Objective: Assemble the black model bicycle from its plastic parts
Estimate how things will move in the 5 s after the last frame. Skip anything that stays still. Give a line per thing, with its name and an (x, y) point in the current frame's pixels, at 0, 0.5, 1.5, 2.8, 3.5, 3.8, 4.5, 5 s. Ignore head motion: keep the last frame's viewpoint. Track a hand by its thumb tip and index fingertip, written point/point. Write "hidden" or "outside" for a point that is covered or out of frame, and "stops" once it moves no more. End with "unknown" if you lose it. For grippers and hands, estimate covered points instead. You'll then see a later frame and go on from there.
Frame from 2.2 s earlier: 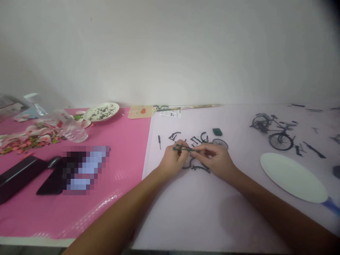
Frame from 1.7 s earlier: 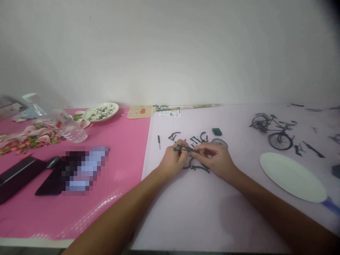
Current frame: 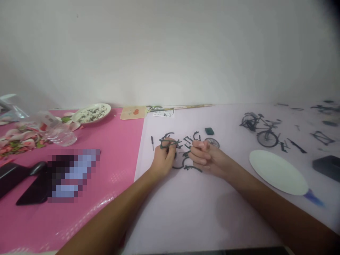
black model bicycle frame: (171, 144) (170, 145) (171, 145) (172, 146) (173, 146) (172, 146) (173, 146) (178, 148)
left hand: (173, 142)/(177, 147) (174, 142)/(177, 147) (174, 144)/(178, 148) (176, 144)/(179, 149) (176, 144)/(179, 148) (177, 144)/(179, 149) (177, 144)/(179, 149) (179, 147)/(181, 151)
right hand: (200, 142)/(202, 149) (203, 154)/(205, 157) (206, 145)/(204, 154) (204, 144)/(203, 152) (204, 146)/(204, 154) (204, 147)/(203, 154) (204, 148)/(203, 154) (184, 159)/(183, 147)

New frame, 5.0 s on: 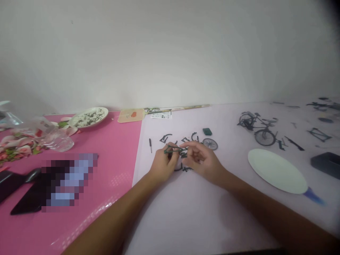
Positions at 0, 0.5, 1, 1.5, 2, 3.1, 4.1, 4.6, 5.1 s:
black model bicycle frame: (176, 150) (185, 142) (185, 143) (183, 146) (182, 145) (180, 145) (162, 121) (136, 139) (141, 138)
left hand: (177, 149)/(179, 153) (185, 157)/(183, 156) (184, 153)/(184, 143) (177, 150)/(180, 144) (176, 149)/(181, 143) (176, 148)/(179, 142) (156, 131)/(156, 127) (128, 145)/(134, 143) (139, 144)/(143, 142)
right hand: (182, 161)/(180, 149) (190, 145)/(192, 149) (194, 136)/(194, 144) (191, 140)/(190, 146) (194, 137)/(189, 147) (195, 135)/(189, 146) (218, 123)/(211, 134) (211, 126)/(203, 138) (207, 128)/(197, 137)

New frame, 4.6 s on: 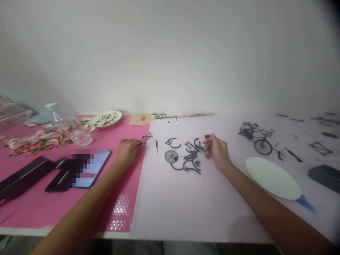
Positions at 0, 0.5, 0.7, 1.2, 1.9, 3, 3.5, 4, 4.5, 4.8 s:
left hand: (138, 145)/(142, 143) (148, 144)/(150, 142) (168, 147)/(170, 148) (186, 150)/(187, 151) (184, 149)/(184, 148) (187, 149)/(184, 139) (184, 147)/(183, 138) (184, 148)/(183, 147) stops
right hand: (211, 133)/(204, 143) (208, 134)/(199, 142) (205, 135)/(198, 144) (204, 137)/(200, 139) (194, 144)/(193, 145) (192, 143)/(194, 140) (191, 144)/(194, 138) (190, 146)/(190, 143) stops

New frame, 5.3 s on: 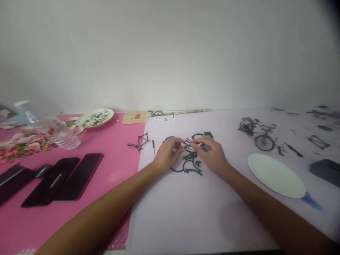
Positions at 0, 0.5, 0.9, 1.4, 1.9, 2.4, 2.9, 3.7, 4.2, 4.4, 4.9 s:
small model handlebar piece: (185, 145) (184, 144) (183, 145) (182, 144) (182, 144) (181, 142) (179, 141) (180, 139) (177, 138) (177, 138) (180, 143)
tiny thin metal rod: hidden hidden hidden (202, 147) (203, 141) (198, 141) (195, 142) (195, 144) stops
left hand: (185, 149)/(183, 142) (184, 147)/(185, 144) (184, 148)/(184, 146) (183, 147)/(185, 145) (183, 148)/(185, 145) (182, 145)/(182, 143) stops
right hand: (192, 143)/(191, 143) (196, 141)/(193, 141) (203, 155)/(206, 156) (204, 153)/(206, 155) (203, 145)/(204, 147) (196, 142)/(197, 144) (193, 144)/(194, 146) (193, 139)/(196, 141) (193, 141)/(195, 140) stops

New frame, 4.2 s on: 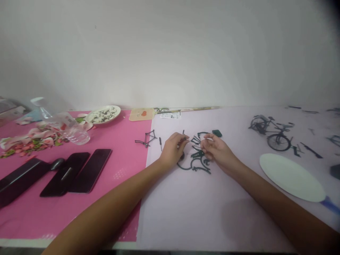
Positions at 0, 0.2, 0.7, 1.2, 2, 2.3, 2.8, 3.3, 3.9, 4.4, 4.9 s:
small model handlebar piece: (185, 135) (185, 136) (189, 141) (191, 144) (194, 147) (195, 147) (194, 146) (195, 145) (194, 147) stops
tiny thin metal rod: (203, 142) (203, 142) (202, 143) (201, 143) (197, 147) (197, 147) (196, 146) (197, 144) hidden hidden hidden
left hand: (189, 141)/(190, 139) (189, 141)/(190, 140) (190, 143)/(191, 141) (195, 146)/(193, 143) (199, 153)/(197, 150) (197, 152)/(200, 148) (197, 151)/(196, 148) (195, 150)/(200, 145) (198, 149)/(197, 149) (194, 148)/(195, 154) (195, 149)/(195, 153)
right hand: (202, 140)/(204, 138) (202, 140)/(206, 138) (202, 140)/(207, 138) (202, 141)/(206, 138) (197, 146)/(203, 141) (196, 147)/(203, 141) (197, 146)/(203, 143) (197, 145)/(202, 143) (193, 156)/(192, 141) stops

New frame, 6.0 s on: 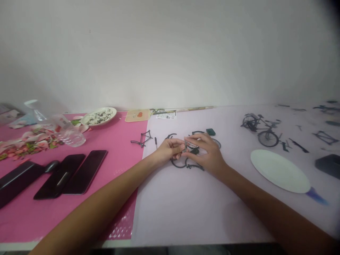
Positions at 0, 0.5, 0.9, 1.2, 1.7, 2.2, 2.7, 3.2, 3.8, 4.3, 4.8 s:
left hand: (187, 146)/(187, 148) (187, 146)/(188, 147) (186, 144)/(188, 145) (186, 144)/(187, 145) (186, 145)/(187, 147) (186, 145)/(187, 147) (186, 145)/(188, 145) (182, 140)/(185, 139) stops
right hand: (184, 152)/(183, 138) (184, 152)/(184, 138) (184, 154)/(187, 133) (185, 151)/(186, 137) (185, 153)/(185, 139) (185, 152)/(184, 139) (185, 152)/(185, 138) (200, 137)/(194, 132) (196, 138)/(195, 138) (191, 146)/(193, 141) (193, 149)/(193, 148)

